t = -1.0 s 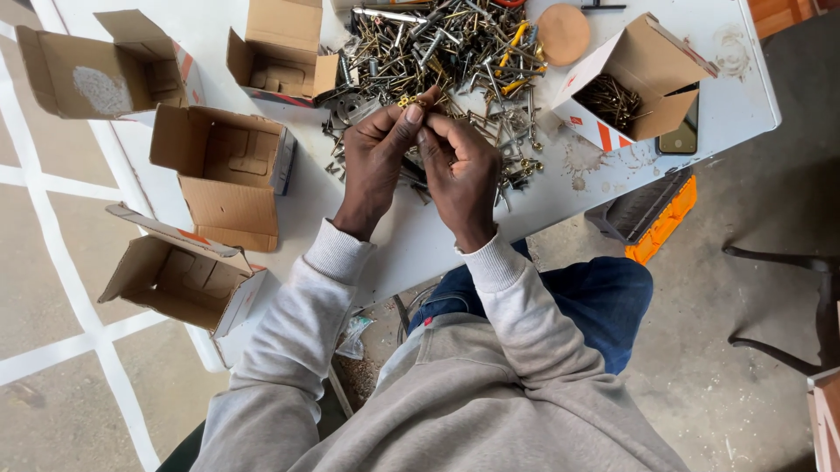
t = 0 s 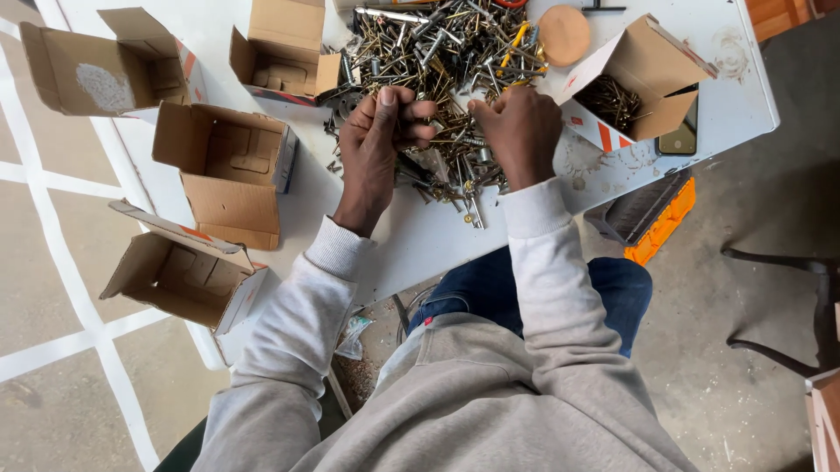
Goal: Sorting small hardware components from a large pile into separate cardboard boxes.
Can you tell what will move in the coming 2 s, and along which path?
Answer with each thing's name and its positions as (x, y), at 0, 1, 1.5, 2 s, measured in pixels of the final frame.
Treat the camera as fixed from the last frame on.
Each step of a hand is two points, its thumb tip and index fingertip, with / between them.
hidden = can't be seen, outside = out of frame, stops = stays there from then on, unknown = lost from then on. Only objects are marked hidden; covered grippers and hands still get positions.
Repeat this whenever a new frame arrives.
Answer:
bunch of brass screws: (398, 110) (406, 104) (423, 115) (413, 116)
left hand: (386, 93)/(412, 98) (423, 105)/(439, 107) (433, 119)/(443, 135) (420, 118)/(431, 101)
right hand: (473, 103)/(493, 125) (458, 119)/(462, 124) (436, 143)/(448, 153) (420, 151)/(423, 135)

